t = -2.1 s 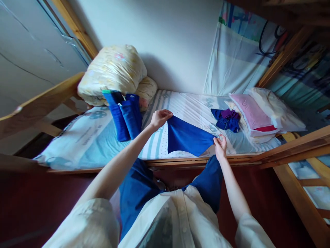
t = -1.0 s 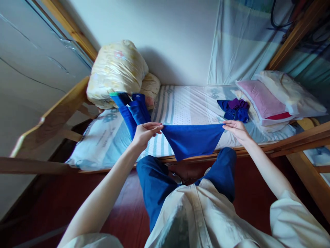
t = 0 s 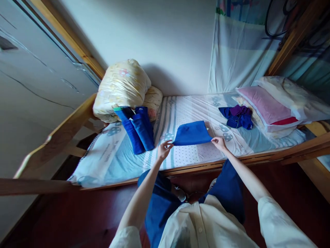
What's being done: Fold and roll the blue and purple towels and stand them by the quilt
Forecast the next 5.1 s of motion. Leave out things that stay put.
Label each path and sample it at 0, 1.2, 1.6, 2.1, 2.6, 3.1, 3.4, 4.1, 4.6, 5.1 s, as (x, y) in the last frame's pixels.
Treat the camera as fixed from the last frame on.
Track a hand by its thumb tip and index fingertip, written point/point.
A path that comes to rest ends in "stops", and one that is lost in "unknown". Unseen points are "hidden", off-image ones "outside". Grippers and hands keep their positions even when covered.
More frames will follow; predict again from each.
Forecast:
blue towel: (192, 134) (194, 145) (194, 146) (193, 145) (192, 146) (192, 146) (192, 145) (192, 145) (190, 140) (190, 137)
left hand: (173, 144)/(172, 141) (180, 162)/(178, 161) (181, 151)/(179, 153) (179, 141)/(178, 142) (180, 134)/(179, 134) (178, 133)/(179, 134) (179, 129)/(178, 131) (180, 129)/(179, 130) (186, 132)/(184, 129) (191, 142)/(188, 136)
right hand: (212, 141)/(210, 141) (210, 156)/(208, 155) (208, 148)/(206, 146) (205, 139)/(204, 137) (203, 132)/(203, 132) (203, 132)/(203, 131) (201, 127)/(203, 128) (200, 126)/(201, 126) (193, 133)/(193, 129) (194, 140)/(194, 133)

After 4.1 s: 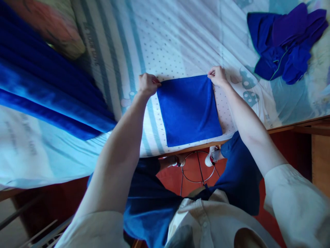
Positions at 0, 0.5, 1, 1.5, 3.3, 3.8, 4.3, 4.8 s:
blue towel: (189, 110) (186, 105) (185, 101) (187, 105) (190, 108) (191, 113) (191, 118) (189, 115)
left hand: (162, 80)/(160, 81) (177, 91)/(171, 81) (189, 111)/(182, 97) (185, 127)/(180, 114) (171, 138)/(171, 130) (170, 137)/(171, 136) (170, 141)/(169, 135) (166, 137)/(166, 135)
right hand: (203, 72)/(206, 72) (191, 91)/(190, 80) (192, 106)/(193, 91) (195, 123)/(195, 110) (216, 124)/(217, 125) (216, 130)/(219, 133) (218, 134)/(217, 132) (217, 130)/(216, 127)

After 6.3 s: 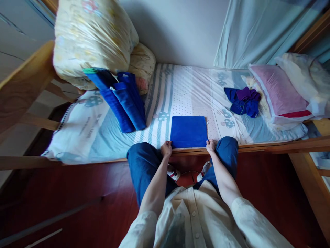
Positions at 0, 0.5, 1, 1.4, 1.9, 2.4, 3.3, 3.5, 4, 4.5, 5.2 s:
left hand: (170, 141)/(171, 142) (170, 141)/(171, 143) (171, 141)/(170, 139) (176, 148)/(180, 140) (171, 148)/(177, 143) (171, 139)/(171, 139) (169, 143)/(169, 144) (169, 143)/(169, 144) (172, 144)/(171, 139) (172, 147)/(178, 140) (169, 147)/(173, 141)
right hand: (207, 141)/(207, 141) (206, 140)/(205, 140) (206, 139)/(206, 138) (199, 146)/(196, 141) (206, 145)/(201, 141) (205, 138)/(204, 139) (204, 140)/(204, 141) (204, 140)/(204, 140) (205, 140)/(204, 136) (206, 145)/(201, 139) (204, 143)/(202, 139)

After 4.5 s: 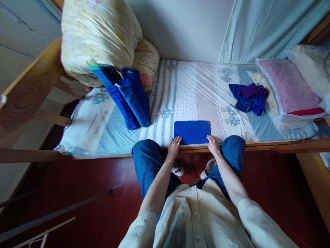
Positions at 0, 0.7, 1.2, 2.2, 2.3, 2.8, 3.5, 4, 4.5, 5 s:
left hand: (176, 144)/(182, 137) (174, 144)/(177, 138) (173, 137)/(173, 137) (173, 140)/(172, 140) (173, 140)/(172, 140) (179, 145)/(181, 137) (175, 145)/(179, 140) (174, 139)/(173, 136) (173, 135)/(173, 136) (174, 139)/(171, 138)
right hand: (210, 142)/(205, 136) (208, 140)/(206, 137) (208, 135)/(210, 139) (209, 137)/(209, 140) (209, 137)/(209, 140) (204, 143)/(202, 137) (210, 143)/(205, 138) (208, 137)/(208, 138) (207, 135)/(209, 138) (207, 134)/(210, 136)

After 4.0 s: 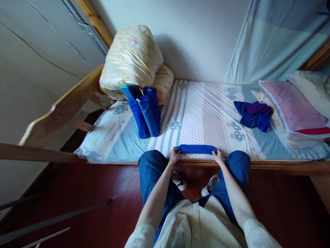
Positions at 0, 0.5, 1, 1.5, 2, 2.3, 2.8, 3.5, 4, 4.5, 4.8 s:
blue towel: (196, 149) (196, 148) (197, 147) (197, 146) (191, 146) (190, 144) (155, 130) (130, 118) (132, 117) stops
right hand: (212, 151)/(213, 152) (211, 148)/(213, 152) (212, 147)/(214, 149) (213, 152)/(216, 147) (190, 145)/(189, 135) (183, 145)/(183, 138) (146, 126)/(155, 119) (120, 117)/(132, 111) (124, 121)/(135, 112) (131, 122)/(139, 113) (140, 126)/(148, 117)

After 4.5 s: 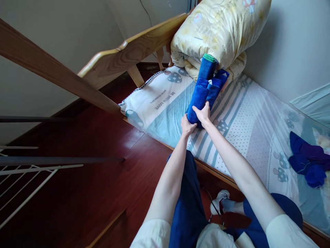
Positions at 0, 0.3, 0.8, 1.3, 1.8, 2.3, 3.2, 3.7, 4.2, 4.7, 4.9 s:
blue towel: (197, 102) (207, 103) (310, 200) stops
purple towel: (315, 153) (315, 153) (315, 153) (315, 153) (315, 153) (308, 166) (286, 205) outside outside outside outside
left hand: (196, 124)/(189, 114) (196, 124)/(187, 114) (223, 146)/(226, 136) (232, 173)/(234, 158) (227, 171)/(234, 157) (224, 169)/(231, 158) (234, 197)/(235, 189) (268, 239)/(275, 236) outside outside outside
right hand: (192, 106)/(201, 99) (198, 116)/(208, 108) (279, 174)/(283, 172) (287, 180)/(290, 178) (302, 163)/(305, 159) unknown

